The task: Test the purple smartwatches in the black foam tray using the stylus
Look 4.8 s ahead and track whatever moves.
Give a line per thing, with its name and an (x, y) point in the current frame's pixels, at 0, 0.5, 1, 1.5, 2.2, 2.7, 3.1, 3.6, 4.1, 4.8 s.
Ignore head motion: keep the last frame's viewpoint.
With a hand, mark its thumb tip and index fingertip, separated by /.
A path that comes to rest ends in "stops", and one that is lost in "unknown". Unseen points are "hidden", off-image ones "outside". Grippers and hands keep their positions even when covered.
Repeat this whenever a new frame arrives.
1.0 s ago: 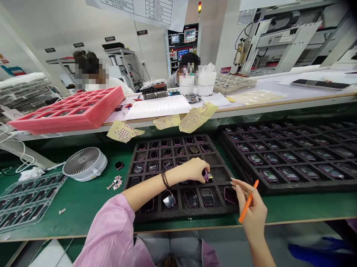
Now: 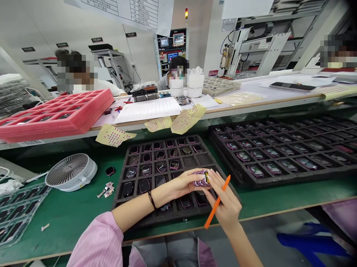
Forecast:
orange stylus: (218, 202) (216, 194) (213, 191) (227, 201) (218, 192) (162, 203) (167, 195) (165, 193) (164, 196) (165, 198)
stack of purple smartwatches: (202, 179) (204, 179) (203, 176) (199, 177) (192, 177) (152, 202) (151, 194) (148, 194) (146, 199) (146, 201)
left hand: (205, 178)/(210, 173) (207, 172)/(210, 176) (205, 166)/(208, 170) (196, 180)/(198, 177) (194, 184)/(194, 169) (150, 208)/(150, 184) (114, 195)/(115, 192) (112, 189)/(114, 189) (127, 210)/(134, 206) (124, 216)/(132, 208)
right hand: (205, 187)/(208, 179) (201, 183)/(211, 174) (200, 181)/(209, 170) (213, 186)/(220, 177) (201, 183)/(203, 168) (147, 198)/(151, 184) (149, 184)/(146, 181) (148, 184)/(144, 181) (147, 187)/(140, 184) (147, 188)/(139, 186)

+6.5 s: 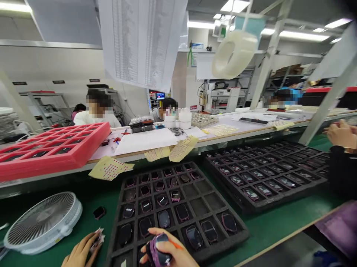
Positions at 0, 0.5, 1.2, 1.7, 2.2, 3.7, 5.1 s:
orange stylus: (174, 244) (185, 250) (184, 247) (178, 265) outside outside (179, 251)
stack of purple smartwatches: (158, 251) (164, 258) (163, 253) (157, 243) (163, 241) (161, 249) (157, 245)
right hand: (159, 243)/(150, 231) (162, 241)/(154, 233) (162, 239)/(155, 229) (158, 236)/(158, 215) (162, 238)/(164, 216) (160, 245)/(160, 220) (159, 235)/(155, 218)

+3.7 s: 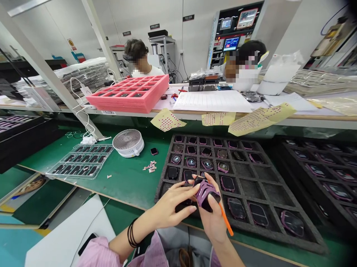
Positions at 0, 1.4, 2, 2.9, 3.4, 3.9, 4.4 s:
orange stylus: (225, 217) (224, 206) (219, 189) (212, 192) (199, 204) (206, 202) (213, 198)
stack of purple smartwatches: (206, 194) (202, 190) (198, 187) (194, 196) (185, 208) (187, 205) (192, 198)
left hand: (194, 209)/(202, 186) (153, 168)/(155, 168) (167, 169)/(171, 168) (188, 199)/(193, 203) (180, 204)/(177, 193) (153, 166)/(154, 166) (151, 163)/(151, 162)
right hand: (208, 192)/(207, 175) (206, 185)/(202, 171) (200, 179)/(190, 174) (193, 186)/(186, 189) (181, 201)/(175, 192) (188, 196)/(178, 186) (195, 190)/(185, 180)

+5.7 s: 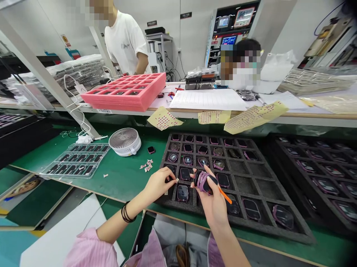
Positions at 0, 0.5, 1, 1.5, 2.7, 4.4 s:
orange stylus: (224, 194) (223, 194) (219, 198) hidden (215, 194) (226, 159)
stack of purple smartwatches: (205, 182) (205, 182) (205, 185) hidden (209, 179) (212, 155)
small pink-white tab: (177, 180) (185, 178) (199, 175) (204, 178) hidden hidden
left hand: (176, 181)/(175, 181) (183, 178)/(186, 181) (200, 177)/(200, 177) (203, 182)/(206, 174) (205, 182)/(214, 172) (200, 155)/(202, 154)

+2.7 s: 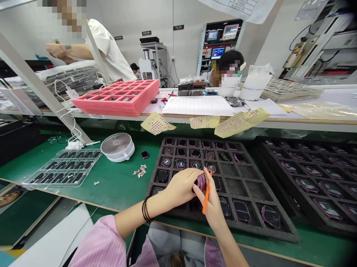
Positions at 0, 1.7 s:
orange stylus: (206, 198) (217, 163)
stack of purple smartwatches: (201, 182) (204, 159)
left hand: (197, 186)/(206, 175) (192, 159)/(194, 158)
right hand: (195, 184)/(204, 168) (200, 166)/(199, 155)

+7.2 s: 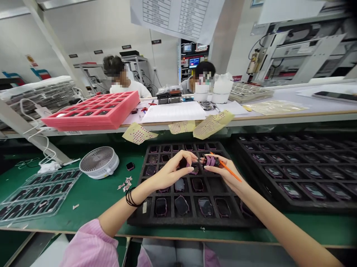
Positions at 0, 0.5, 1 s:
orange stylus: (230, 171) (252, 176) (247, 171)
stack of purple smartwatches: (210, 161) (233, 170) (227, 170)
left hand: (194, 168)/(190, 167) (215, 171)/(215, 161) (231, 180)/(234, 163)
right hand: (205, 168)/(204, 156) (229, 169)/(226, 162) (229, 166)/(224, 164)

